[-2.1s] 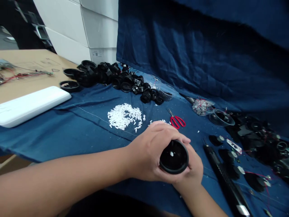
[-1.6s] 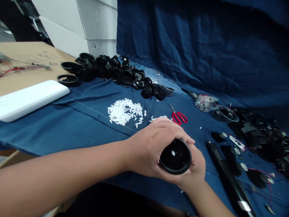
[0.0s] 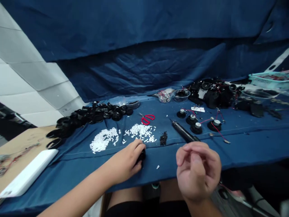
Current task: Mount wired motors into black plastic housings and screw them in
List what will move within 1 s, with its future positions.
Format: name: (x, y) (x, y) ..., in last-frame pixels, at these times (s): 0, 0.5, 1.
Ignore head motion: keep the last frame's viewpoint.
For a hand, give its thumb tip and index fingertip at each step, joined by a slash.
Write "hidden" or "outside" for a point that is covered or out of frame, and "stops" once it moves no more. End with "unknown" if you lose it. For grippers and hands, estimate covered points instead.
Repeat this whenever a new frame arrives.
round black plastic housing with motor: (142, 156) (147, 155) (152, 155)
black electric screwdriver: (184, 133) (184, 133) (199, 142)
left hand: (138, 161)/(147, 152) (163, 156)/(169, 138) (187, 134)/(193, 133)
right hand: (193, 152)/(192, 150) (194, 147)/(190, 147) (191, 142)/(185, 144)

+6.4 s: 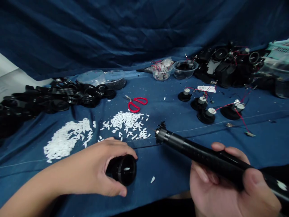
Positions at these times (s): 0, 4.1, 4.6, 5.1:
round black plastic housing with motor: (123, 169) (129, 167) stops
left hand: (123, 195)/(136, 160) (134, 190)/(147, 152) (134, 194)/(146, 157) (134, 192)/(145, 156)

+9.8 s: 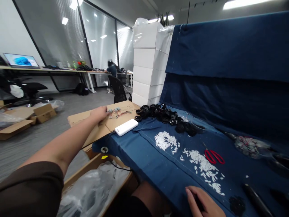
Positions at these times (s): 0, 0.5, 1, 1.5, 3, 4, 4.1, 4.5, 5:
small silver wired motor: (109, 111) (109, 111) (114, 100) (200, 156) (202, 160) (210, 156) (210, 156) (209, 157) (213, 159)
left hand: (111, 112)/(109, 110) (112, 110)/(110, 107) (119, 100)/(118, 99) (196, 156)/(195, 142) (187, 138)/(185, 134) (172, 145)/(172, 146) (172, 144)/(172, 146) (171, 144)/(171, 144) (184, 164)/(186, 166)

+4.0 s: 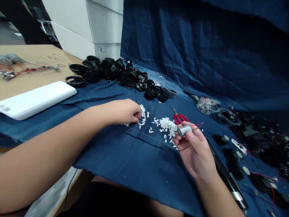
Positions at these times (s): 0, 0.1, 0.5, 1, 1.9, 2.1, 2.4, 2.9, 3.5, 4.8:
small silver wired motor: (184, 130) (184, 129) (183, 130) (188, 134) (174, 134) (174, 137) (175, 139) (180, 148) (170, 153) (169, 157)
left hand: (136, 121)/(137, 121) (136, 120)/(136, 121) (134, 120)/(135, 120) (151, 143)/(153, 146) (154, 152)/(156, 154) (157, 152)/(157, 154) (162, 157)/(161, 159) (163, 159)/(163, 161) (162, 156)/(162, 150) (161, 155)/(161, 151)
right hand: (186, 130)/(184, 124) (187, 129)/(185, 123) (185, 130)/(183, 123) (196, 128)/(188, 129) (176, 129)/(174, 132) (176, 128)/(174, 132) (175, 135)/(176, 136) (177, 146)/(181, 146) (165, 158)/(172, 152) (162, 164)/(165, 154)

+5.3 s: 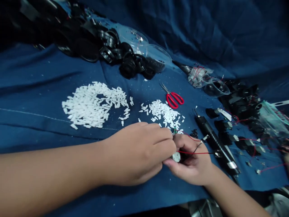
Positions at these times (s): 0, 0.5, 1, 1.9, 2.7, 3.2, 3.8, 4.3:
small silver wired motor: (175, 156) (176, 158) (174, 171) (171, 169) (192, 138) (179, 114) (193, 102) (193, 104)
round black plastic housing: hidden hidden hidden hidden hidden (21, 8) (175, 159) (157, 167)
left hand: (161, 157)/(164, 158) (173, 180)/(166, 173) (166, 203)/(174, 195) (174, 196)/(171, 199) (156, 122)/(156, 113) (67, 47)/(57, 31) (168, 166)/(171, 161) (160, 208)/(150, 177)
right hand: (162, 161)/(174, 157) (166, 161)/(172, 158) (169, 172)/(177, 171) (164, 169)/(172, 171) (172, 135)/(177, 143) (178, 110)/(169, 112) (201, 99)/(189, 103) (199, 101)/(194, 106)

